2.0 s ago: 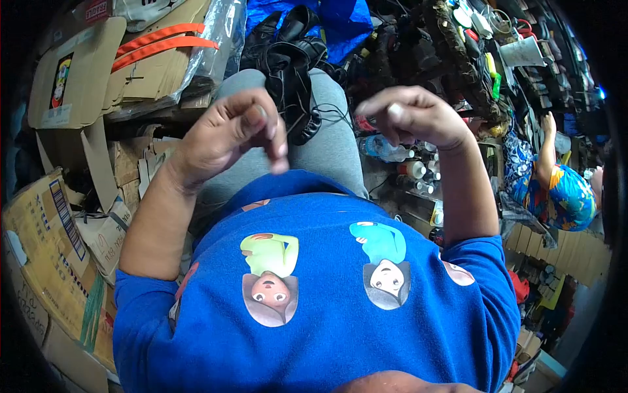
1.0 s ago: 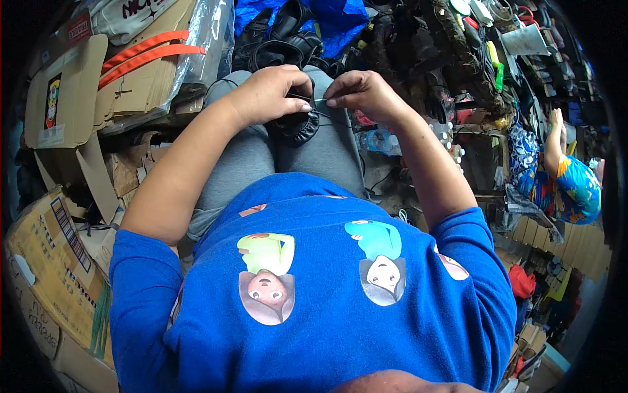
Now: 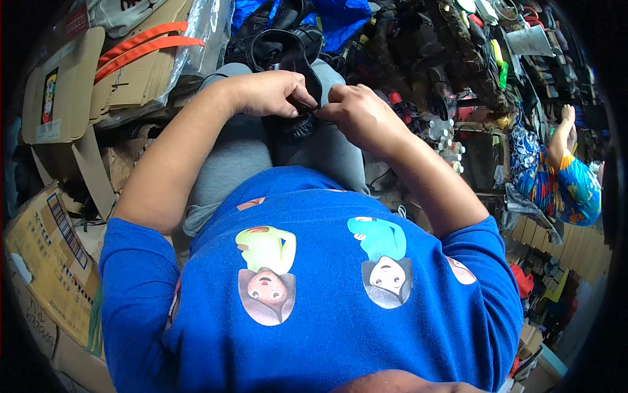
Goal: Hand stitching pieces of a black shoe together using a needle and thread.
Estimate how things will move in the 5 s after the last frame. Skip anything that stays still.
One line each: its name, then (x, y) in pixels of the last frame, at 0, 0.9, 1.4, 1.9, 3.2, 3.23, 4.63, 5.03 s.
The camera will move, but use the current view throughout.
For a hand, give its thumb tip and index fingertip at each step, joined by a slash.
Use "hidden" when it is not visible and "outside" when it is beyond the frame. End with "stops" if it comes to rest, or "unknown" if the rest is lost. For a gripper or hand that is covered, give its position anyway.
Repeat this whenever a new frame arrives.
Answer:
black leather shoe upper: (294, 84) (284, 86) (284, 86) (284, 86) (295, 79) (298, 79) (290, 105) (292, 106)
black thread: hidden (326, 101) (282, 105) (235, 130) (245, 121) (245, 121) (338, 137) (341, 136)
left hand: (294, 115)/(313, 107) (204, 91)/(206, 85) (189, 65)/(192, 91) (175, 90)/(173, 71) (253, 59)/(254, 51) (255, 60)/(255, 51) (300, 105)/(314, 104) (306, 105)/(319, 103)
right hand: (334, 118)/(323, 116) (456, 106)/(440, 83) (392, 127)/(404, 134) (384, 81)/(385, 51) (306, 118)/(319, 119) (309, 118)/(322, 118) (335, 119)/(328, 112) (332, 119)/(326, 111)

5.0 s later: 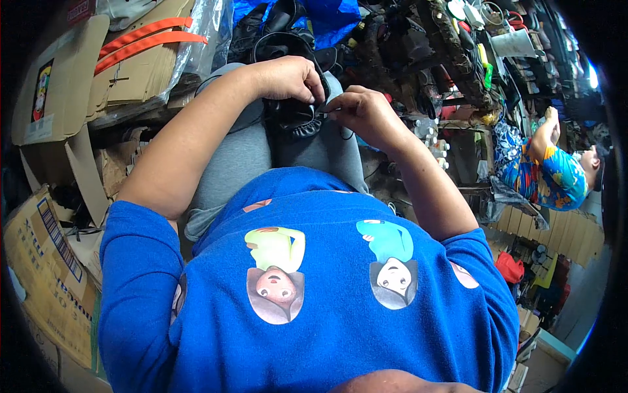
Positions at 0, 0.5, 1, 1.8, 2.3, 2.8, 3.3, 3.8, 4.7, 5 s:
black leather shoe upper: (295, 106) (293, 108) (294, 87) (297, 86) (297, 84) (296, 84) (295, 84) (299, 79) stops
black thread: (343, 135) (349, 145) (290, 111) (211, 97) (211, 95) (213, 94) (210, 94) (215, 92) (336, 122) (335, 111)
sewing needle: (325, 111) (312, 115) (273, 118) (303, 114) (303, 113) (305, 114) (293, 113) hidden hidden hidden
left hand: (308, 105)/(320, 103) (302, 112)/(316, 100) (251, 116)/(271, 107) (282, 116)/(295, 110) (281, 113)/(295, 111) (287, 114)/(296, 111) (284, 121)/(290, 110) (298, 114)/(298, 109) (290, 113)/(295, 114) (288, 115)/(295, 116)
right hand: (334, 118)/(328, 110) (322, 119)/(318, 113) (334, 130)/(319, 119) (337, 123)/(319, 113) (330, 115)/(317, 112) (332, 120)/(316, 112) (328, 123)/(317, 112) (316, 116)/(317, 115) (355, 124)/(357, 125) (353, 104)/(356, 105)

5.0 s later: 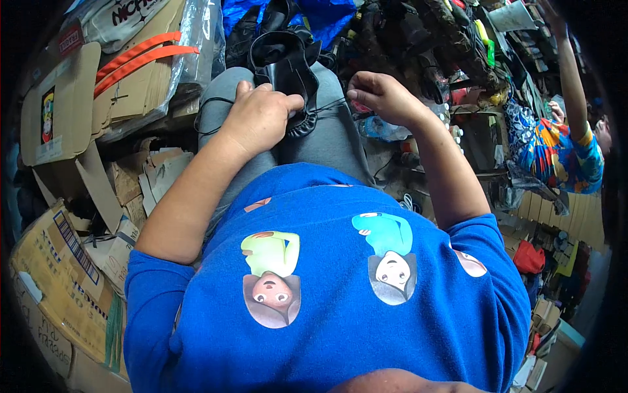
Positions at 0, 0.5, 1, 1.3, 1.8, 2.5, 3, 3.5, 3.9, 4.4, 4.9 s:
black leather shoe upper: (291, 79) (293, 77) (286, 83) (280, 86) (280, 86) (290, 88) (293, 105) (290, 88) (293, 88) (283, 85) (283, 85)
black thread: (331, 104) (333, 106) (309, 110) (243, 109) (239, 114) (334, 104) (358, 138) (332, 122) (309, 108) (278, 91) (321, 106)
sewing needle: hidden hidden hidden hidden hidden (332, 90) (315, 105) hidden hidden hidden hidden
left hand: (283, 113)/(290, 114) (283, 112)/(292, 113) (263, 118)/(277, 115) (191, 127)/(195, 121) (200, 139)/(199, 132) (292, 97)/(301, 78) (302, 104)/(308, 98) (294, 112)/(310, 106) (295, 96)/(300, 79) (207, 62)/(224, 65) (175, 105)/(181, 101)
right hand: (348, 95)/(352, 95) (353, 98)/(354, 94) (334, 106)/(328, 106) (394, 84)/(391, 83) (363, 118)/(367, 113) (346, 95)/(341, 87) (328, 107)/(322, 102) (331, 113)/(319, 110) (326, 111)/(320, 106) (407, 103)/(402, 101) (418, 118)/(409, 119)

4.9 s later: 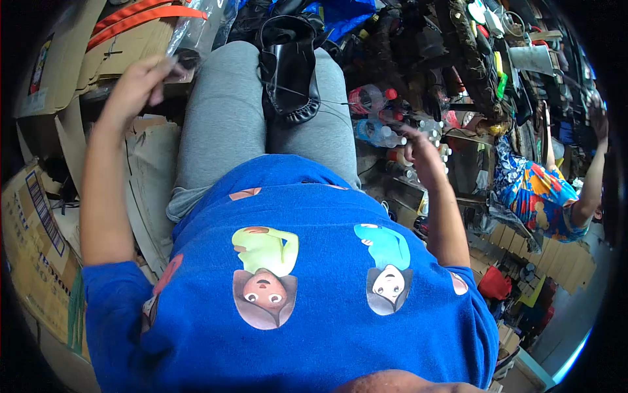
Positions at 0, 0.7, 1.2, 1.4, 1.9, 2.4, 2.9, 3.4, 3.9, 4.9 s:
black leather shoe upper: (289, 71) (281, 73) (282, 70) (289, 69) (284, 90) (286, 94) (289, 92) (289, 91) (290, 94) (292, 70)
black thread: (319, 100) (243, 85) (243, 85) (243, 85) (243, 85) (328, 116) (330, 113) (339, 113) (209, 60) (198, 70)
sewing needle: hidden hidden hidden hidden hidden (348, 105) (321, 102) (317, 94) (307, 92) (294, 98)
left hand: (167, 71)/(174, 68) (267, 144)/(270, 122) (246, 42)/(234, 35) (243, 40)/(246, 29) (305, 78)/(310, 66) (307, 87)/(303, 78) (301, 87)/(311, 86) (303, 87)/(315, 84) (294, 88)/(312, 76) (270, 102)/(279, 94)
right hand: (415, 132)/(404, 130) (326, 73)/(321, 70) (295, 113)/(308, 109) (301, 106)/(317, 103) (311, 96)/(325, 91) (349, 120)/(358, 128) (338, 108)/(326, 98) (334, 97)/(323, 92) (322, 105)/(315, 97) (333, 98)/(318, 94)

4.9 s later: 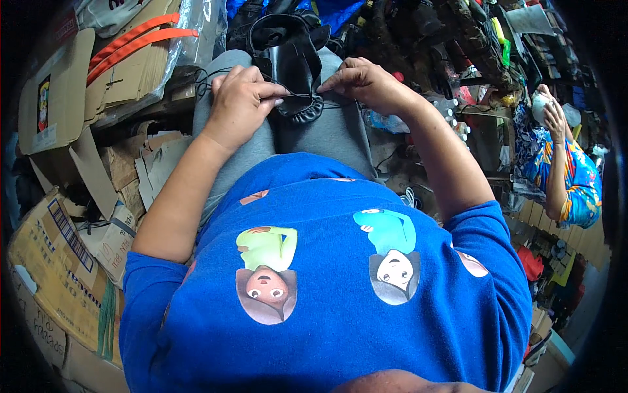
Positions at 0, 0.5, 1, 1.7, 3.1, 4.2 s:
black thread: (204, 81) (208, 77) (211, 74) (216, 75) (222, 73) (247, 78)
left hand: (276, 101)/(283, 92) (284, 99)/(290, 93) (278, 105)/(288, 97) (293, 96)/(290, 91) (262, 109)/(274, 105) (220, 127)/(229, 118)
right hand: (339, 89)/(323, 87) (337, 92)/(319, 89) (333, 102)/(318, 90) (319, 92)/(325, 89) (333, 93)/(325, 92) (309, 94)/(305, 87)

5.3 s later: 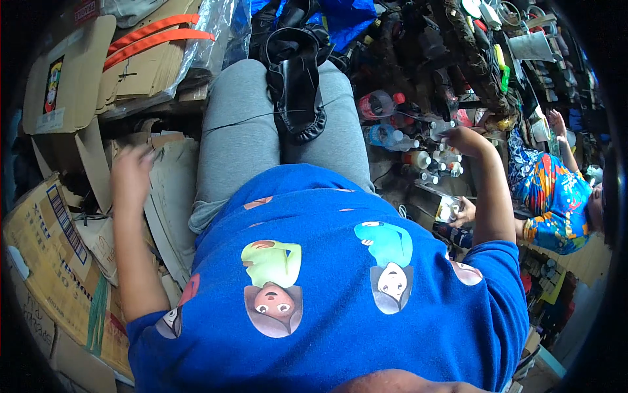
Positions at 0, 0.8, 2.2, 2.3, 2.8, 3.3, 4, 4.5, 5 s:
black leather shoe upper: (296, 86) (300, 88) (294, 85) (294, 85) (300, 107) (298, 108) (298, 109) (298, 108) (296, 87)
black thread: (245, 119) (359, 142) (222, 91) (332, 101) (356, 129) (227, 69) stops
left hand: (149, 160)/(148, 148) (305, 111)/(311, 101) (269, 124)/(265, 120) (268, 111)/(268, 99) (310, 106)/(308, 96) (311, 105)/(307, 99) (312, 107)/(310, 102) (304, 112)/(317, 105) (302, 106)/(310, 96)
right hand: (443, 136)/(436, 130) (337, 112)/(329, 106) (335, 104)/(343, 109) (349, 97)/(349, 100) (339, 99)/(332, 95) (326, 112)/(326, 110) (336, 108)/(333, 102) (340, 117)/(330, 109) (332, 113)/(324, 111)

